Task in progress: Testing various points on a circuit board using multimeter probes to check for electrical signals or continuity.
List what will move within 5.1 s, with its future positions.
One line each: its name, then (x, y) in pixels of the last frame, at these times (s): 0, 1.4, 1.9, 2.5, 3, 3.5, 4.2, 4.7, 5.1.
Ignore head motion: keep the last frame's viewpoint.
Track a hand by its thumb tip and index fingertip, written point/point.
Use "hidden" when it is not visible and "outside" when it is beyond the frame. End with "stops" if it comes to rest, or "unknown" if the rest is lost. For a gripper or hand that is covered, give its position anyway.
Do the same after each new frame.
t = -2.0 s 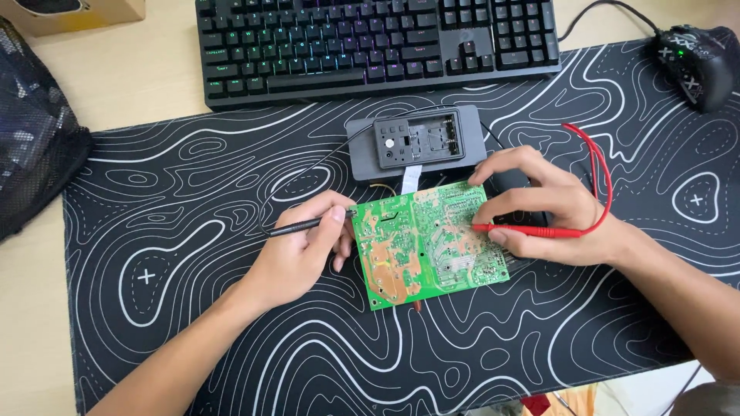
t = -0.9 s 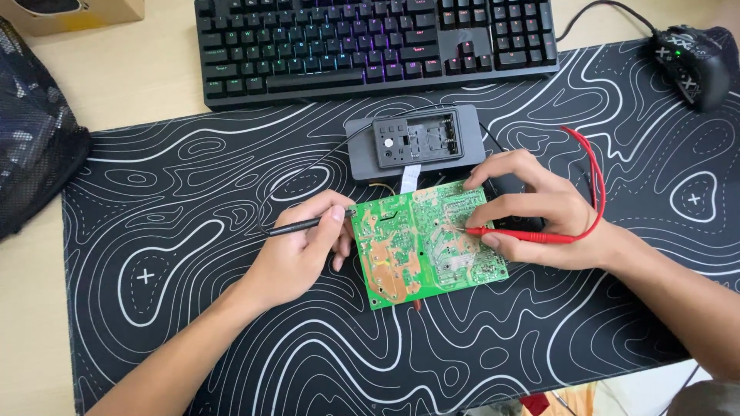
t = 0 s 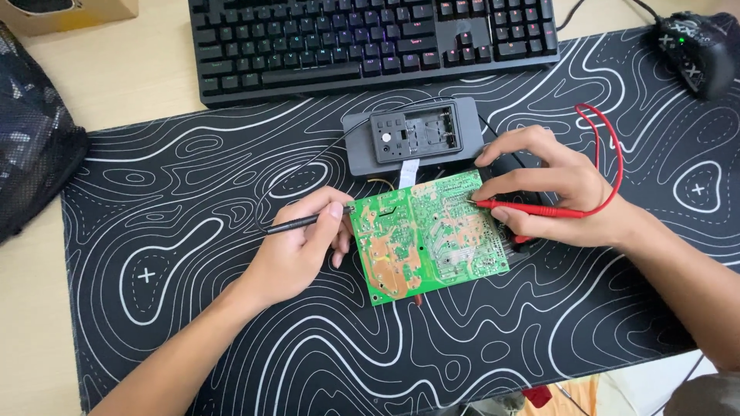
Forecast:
red multimeter probe: (528, 209) (515, 205) (521, 201) (531, 189) (523, 197) (528, 192) (520, 207) (533, 199) (531, 198)
right hand: (494, 209)/(478, 201) (476, 208)/(462, 196) (481, 202)/(468, 189) (489, 194)/(480, 180) (485, 202)/(471, 185) (488, 198)/(477, 185) (485, 215)/(469, 204) (495, 203)/(480, 203) (491, 209)/(477, 201)

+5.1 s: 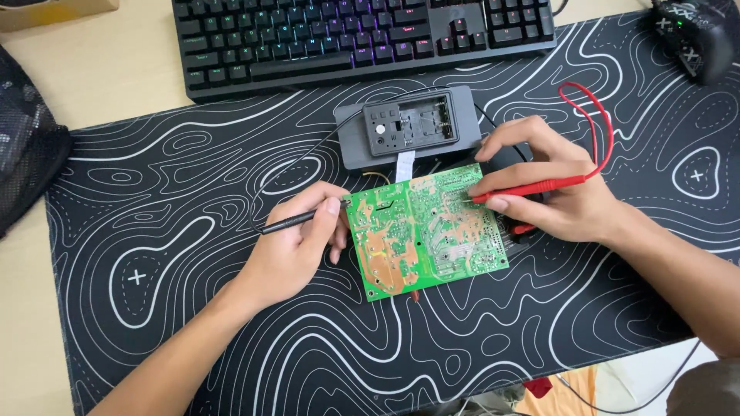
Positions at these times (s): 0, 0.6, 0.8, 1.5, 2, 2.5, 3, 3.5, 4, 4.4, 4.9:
red multimeter probe: (530, 188) (525, 167) (526, 155) (516, 160) (517, 165) (521, 164) (525, 165) (523, 168) (528, 169) (530, 171) (512, 178)
black multimeter probe: (299, 217) (299, 214) (300, 214) (298, 208) stops
left hand: (336, 204)/(352, 211) (336, 203)/(354, 210) (337, 203)/(353, 212) (331, 195)/(358, 208) stops
right hand: (490, 200)/(475, 193) (487, 182)/(488, 170) (494, 169)/(500, 153) (504, 166)/(489, 159) (505, 172)/(494, 169) (507, 170)/(496, 165) (510, 171)/(499, 167) (506, 174)/(495, 168) (511, 172)/(500, 168) (514, 174)/(503, 172) (500, 184)/(483, 177)

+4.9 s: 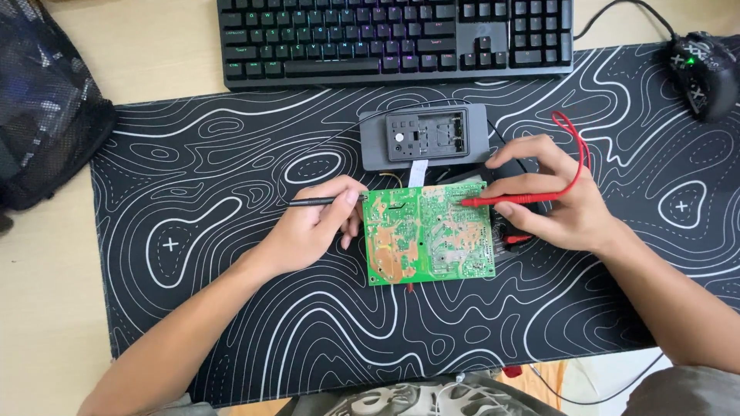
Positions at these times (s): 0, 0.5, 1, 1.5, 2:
red multimeter probe: (511, 199) (528, 190) (528, 188) (520, 187) (518, 184)
right hand: (500, 203)/(486, 194) (514, 191)/(502, 189) (515, 189)/(503, 190) (510, 186)/(497, 189) (506, 178)/(498, 188)

